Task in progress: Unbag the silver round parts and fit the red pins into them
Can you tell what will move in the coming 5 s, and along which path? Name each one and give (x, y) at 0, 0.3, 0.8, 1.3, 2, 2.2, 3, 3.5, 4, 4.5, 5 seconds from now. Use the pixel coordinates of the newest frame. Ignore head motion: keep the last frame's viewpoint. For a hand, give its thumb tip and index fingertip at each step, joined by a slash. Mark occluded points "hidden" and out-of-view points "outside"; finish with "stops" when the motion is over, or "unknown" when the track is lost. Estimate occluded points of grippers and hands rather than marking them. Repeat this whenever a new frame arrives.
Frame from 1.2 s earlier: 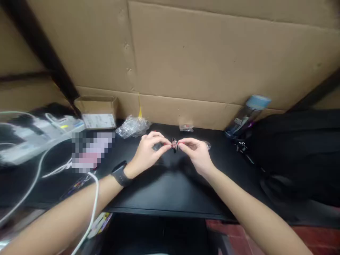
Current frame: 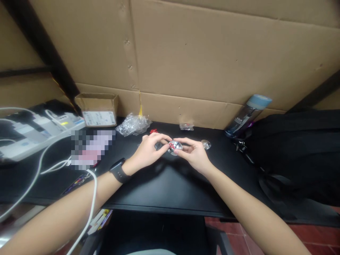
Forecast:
silver round part with red pin: (175, 146) (173, 147) (169, 152) (168, 152) (176, 148) (178, 148) (178, 154) (176, 154) (173, 155) (176, 157) (177, 153)
small clear plastic bag: hidden hidden hidden hidden (151, 148) (151, 148) (168, 157) (167, 157) stops
left hand: (170, 146)/(172, 142) (169, 145)/(168, 139) (166, 147)/(168, 138) (167, 145)/(166, 136) (153, 141)/(155, 139) (155, 151)/(159, 144) (167, 166)/(176, 146) (168, 166)/(176, 147) (168, 173)/(175, 147) stops
right hand: (174, 152)/(173, 140) (172, 156)/(171, 142) (173, 157)/(166, 147) (174, 155)/(166, 147) (178, 155)/(171, 145) (179, 154)/(173, 143) (179, 159)/(176, 152) (176, 163)/(173, 151) (173, 164)/(171, 153) (175, 164)/(172, 156) (181, 161)/(178, 148)

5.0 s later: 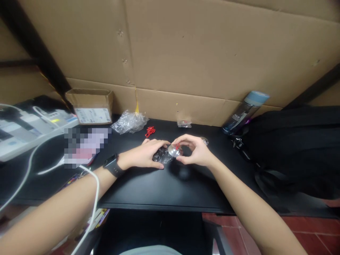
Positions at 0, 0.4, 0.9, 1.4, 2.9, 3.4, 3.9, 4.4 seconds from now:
silver round part with red pin: (175, 150) (174, 158) (174, 159) (176, 157) (174, 152) (173, 153) (170, 153) (167, 152)
left hand: (165, 168)/(171, 145) (164, 168)/(170, 146) (165, 166)/(172, 145) (166, 160)/(167, 155) (162, 159)/(164, 153) (162, 159)/(164, 153) (161, 159)/(165, 148) (160, 159)/(165, 145)
right hand: (178, 159)/(175, 145) (178, 166)/(172, 153) (178, 167)/(171, 154) (179, 164)/(172, 151) (173, 161)/(172, 149) (178, 158)/(174, 149) (176, 158)/(172, 150) (173, 156)/(172, 154)

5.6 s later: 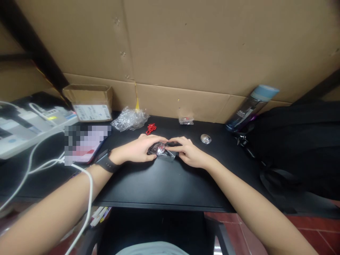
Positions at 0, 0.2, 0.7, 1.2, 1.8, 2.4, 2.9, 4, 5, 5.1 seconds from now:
silver round part with red pin: (160, 149) (160, 147) (171, 145) (171, 143) (171, 141) (169, 146) (170, 144) (172, 145) (163, 143) (165, 141)
small clear plastic bag: (164, 151) (164, 149) (170, 145) (172, 136) (171, 139) (169, 147) (169, 144) (172, 145) (163, 142) (165, 141)
left hand: (155, 155)/(168, 142) (154, 150)/(167, 141) (164, 145)/(163, 146) (165, 138)/(162, 139) (164, 141)/(164, 140) (164, 153)/(165, 153) (166, 145)/(164, 148) (170, 147)/(177, 142) (165, 147)/(169, 128) (163, 146)/(167, 127)
right hand: (182, 152)/(164, 150) (178, 152)/(164, 150) (176, 145)/(174, 146) (181, 137)/(183, 131) (180, 141)/(181, 129) (177, 153)/(173, 153) (175, 147)/(176, 151) (175, 144)/(171, 142) (172, 143)/(167, 141) (173, 141)/(169, 138)

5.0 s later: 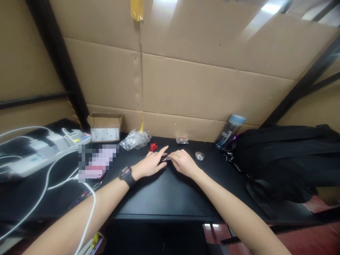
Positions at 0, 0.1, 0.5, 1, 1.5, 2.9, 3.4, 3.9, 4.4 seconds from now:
silver round part with red pin: (166, 158) (168, 157) (182, 135) (181, 138) stops
small clear plastic bag: (166, 158) (167, 157) (181, 134) (180, 138) stops
silver round disc: (199, 156) (199, 156) (199, 156) (199, 156) (199, 156) (186, 156) (169, 161) (168, 160) (170, 162)
left hand: (166, 163)/(169, 147) (164, 162)/(168, 146) (161, 161)/(166, 152) (161, 161)/(165, 156) (161, 160)/(164, 156) (162, 167)/(165, 164) (161, 165)/(165, 162) (152, 150)/(150, 150) (154, 151)/(154, 152)
right hand: (172, 159)/(167, 158) (173, 157)/(169, 155) (187, 132)/(184, 131) (186, 137)/(182, 136) (195, 142)/(190, 138) (186, 160)/(183, 156) (172, 166)/(167, 161) (173, 166)/(167, 159) (173, 166)/(170, 161)

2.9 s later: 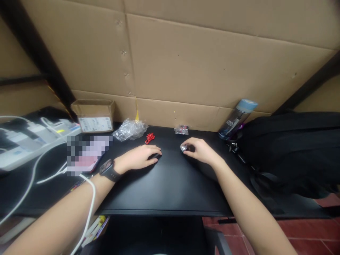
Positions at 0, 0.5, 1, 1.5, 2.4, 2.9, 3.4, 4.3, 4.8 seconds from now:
silver round disc: (184, 147) (165, 153) (165, 152) (168, 154) stops
red pin: hidden hidden hidden (152, 142) (158, 153) (159, 154) (159, 155) (160, 151) (161, 151)
silver round disc: hidden (201, 146) (201, 146) (201, 146) (200, 146) (200, 146) (200, 146) (180, 150) hidden
left hand: (158, 159)/(162, 156) (157, 157)/(162, 154) (148, 141)/(146, 141) (149, 143)/(150, 143) (159, 153)/(156, 153) (159, 154)/(157, 154) (159, 155)/(157, 155) (160, 152)/(161, 151) (161, 152)/(162, 152)
right hand: (185, 152)/(182, 147) (169, 158)/(164, 152) (170, 158)/(164, 150) (170, 158)/(167, 152) (201, 149)/(198, 140) (200, 150)/(197, 141) (200, 149)/(197, 141) (176, 154)/(173, 147) (168, 158)/(164, 157)

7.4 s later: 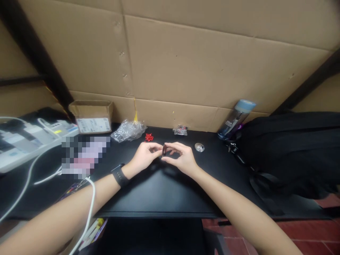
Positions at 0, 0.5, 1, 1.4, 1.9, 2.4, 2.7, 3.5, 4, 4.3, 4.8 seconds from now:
silver round disc: (164, 150) (166, 150) (165, 151) (165, 150) (163, 153) (165, 151) (167, 147) (165, 151) (164, 151) (171, 150) (170, 155)
red pin: hidden hidden hidden hidden hidden hidden (168, 147) (164, 152) (168, 150) (173, 148) (171, 152)
left hand: (165, 151)/(165, 152) (167, 152)/(167, 149) (164, 151)/(166, 151) (164, 151)/(166, 151) (164, 154)/(166, 157) (165, 153)/(166, 156) (167, 152)/(167, 143) (164, 160)/(170, 148) (166, 157)/(167, 148) (164, 158)/(168, 152) (165, 166)/(173, 160)
right hand: (162, 159)/(164, 145) (165, 158)/(166, 144) (163, 160)/(165, 145) (163, 160)/(166, 146) (163, 161)/(162, 147) (163, 161)/(165, 148) (166, 157)/(169, 150) (168, 152)/(167, 152) (173, 151)/(172, 152) (175, 151)/(174, 153) (172, 152)/(172, 154)

